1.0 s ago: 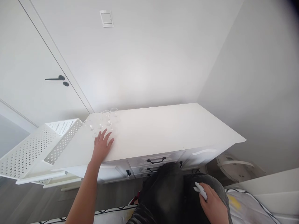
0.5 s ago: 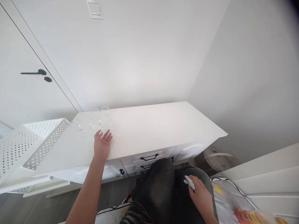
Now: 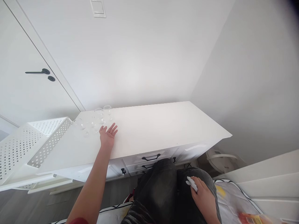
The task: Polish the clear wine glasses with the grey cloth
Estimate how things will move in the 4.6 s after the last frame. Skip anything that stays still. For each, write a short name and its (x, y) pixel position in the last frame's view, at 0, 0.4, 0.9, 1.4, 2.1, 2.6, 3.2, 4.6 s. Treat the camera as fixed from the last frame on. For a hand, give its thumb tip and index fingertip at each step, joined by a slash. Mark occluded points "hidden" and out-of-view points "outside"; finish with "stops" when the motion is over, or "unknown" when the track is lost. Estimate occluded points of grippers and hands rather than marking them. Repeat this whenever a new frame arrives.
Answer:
clear wine glass: (102, 121) (103, 120) (121, 120) (147, 111) (140, 108) (142, 109) (141, 109) (145, 109)
grey cloth: (192, 184) (192, 183) (194, 183) (174, 145) (154, 107) (150, 110) (149, 110) (154, 107)
left hand: (107, 127)/(104, 126) (105, 123)/(103, 122) (116, 118)/(121, 117) (146, 109)/(147, 106) (143, 109)/(142, 106) (144, 109)/(144, 107) (145, 109)/(144, 108) (149, 111)/(146, 108)

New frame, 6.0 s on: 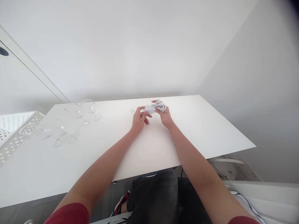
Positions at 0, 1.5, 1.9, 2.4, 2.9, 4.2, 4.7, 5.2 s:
clear wine glass: (146, 110) (142, 109) (141, 109) (136, 107) (134, 106) (151, 110) (153, 113) (152, 108)
grey cloth: (156, 106) (159, 103) (154, 106) (152, 110) (149, 114) (158, 115) (157, 116) (150, 118)
left hand: (147, 110)/(146, 109) (147, 111)/(145, 107) (149, 112)/(143, 107) (143, 109)/(141, 105) (141, 108)/(138, 104) (151, 112)/(153, 120) (156, 119)/(151, 126) (152, 114)/(153, 116)
right hand: (156, 107)/(153, 103) (167, 101)/(166, 102) (156, 107)/(155, 105) (164, 101)/(160, 100) (155, 111)/(151, 113) (159, 106)/(159, 106) (156, 111)/(153, 104) (153, 107)/(151, 103)

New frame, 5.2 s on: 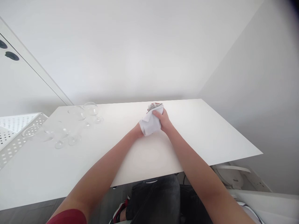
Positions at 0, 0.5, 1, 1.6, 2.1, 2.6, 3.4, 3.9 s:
clear wine glass: (154, 112) (154, 114) (154, 116) (153, 116) (150, 108) (144, 112) (142, 114) hidden
grey cloth: (151, 121) (156, 119) (159, 120) (159, 117) (143, 119) (148, 124) (145, 129) (141, 126)
left hand: (154, 117)/(155, 119) (154, 121)/(152, 123) (156, 125)/(151, 128) (157, 124)/(152, 129) (144, 113)/(145, 112) (137, 107)/(148, 108) (140, 110)/(149, 113) unknown
right hand: (155, 111)/(153, 106) (157, 108)/(152, 108) (161, 107)/(153, 109) (161, 105)/(152, 108) (148, 114)/(144, 110) (149, 117)/(148, 118) (144, 124)/(143, 124) (142, 120)/(141, 119)

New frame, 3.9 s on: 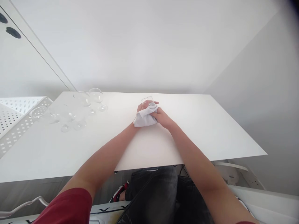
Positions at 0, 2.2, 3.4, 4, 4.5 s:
grey cloth: (146, 116) (149, 112) (155, 111) stops
right hand: (148, 111)/(147, 110) (150, 114)/(149, 114) (157, 103)/(152, 107) (155, 103)/(151, 111) (150, 111)/(149, 113)

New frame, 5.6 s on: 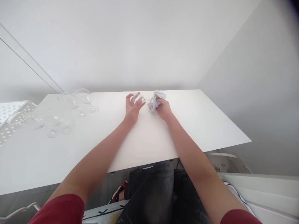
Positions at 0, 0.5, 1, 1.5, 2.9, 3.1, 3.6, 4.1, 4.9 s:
clear wine glass: (141, 100) (146, 102) (142, 101) (145, 105) (140, 102) stops
grey cloth: (156, 100) (160, 103) (164, 98) (160, 102) (157, 98) (153, 102) (154, 104) (155, 98) (155, 99)
left hand: (142, 101)/(135, 96) (150, 107)/(145, 98) (141, 99)/(136, 97) (147, 104)/(141, 104) (140, 100)/(137, 102) stops
right hand: (157, 98)/(157, 98) (164, 91)/(158, 97) (166, 94)/(166, 94) (157, 95)/(157, 102) (156, 95)/(155, 94) (156, 94)/(151, 98) (156, 93)/(152, 100) (153, 96)/(153, 96) (154, 96)/(152, 99)

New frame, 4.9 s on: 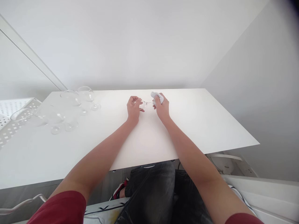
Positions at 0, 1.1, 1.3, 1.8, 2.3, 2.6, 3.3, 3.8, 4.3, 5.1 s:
clear wine glass: (142, 103) (143, 104) (147, 104) (141, 102) (147, 101) (166, 94) (171, 96) (169, 97) stops
grey cloth: (157, 98) (157, 98) (163, 99) (160, 100) (155, 102) (164, 101) (168, 102) (167, 105) (166, 106) (171, 113)
left hand: (142, 99)/(140, 101) (141, 99)/(140, 101) (148, 101)/(146, 102) (143, 100)/(141, 100) (148, 102)/(146, 96) (136, 97)/(139, 101) (138, 97)/(140, 103) (138, 97)/(140, 104) (138, 97)/(141, 104) (137, 97)/(140, 106)
right hand: (157, 94)/(154, 97) (155, 97)/(154, 99) (161, 95)/(158, 99) (159, 98)/(155, 94) (154, 102)/(152, 100) (159, 101)/(160, 102) (164, 105)/(165, 102) (163, 106)/(164, 104) (162, 109)/(165, 106) (161, 111)/(167, 108)

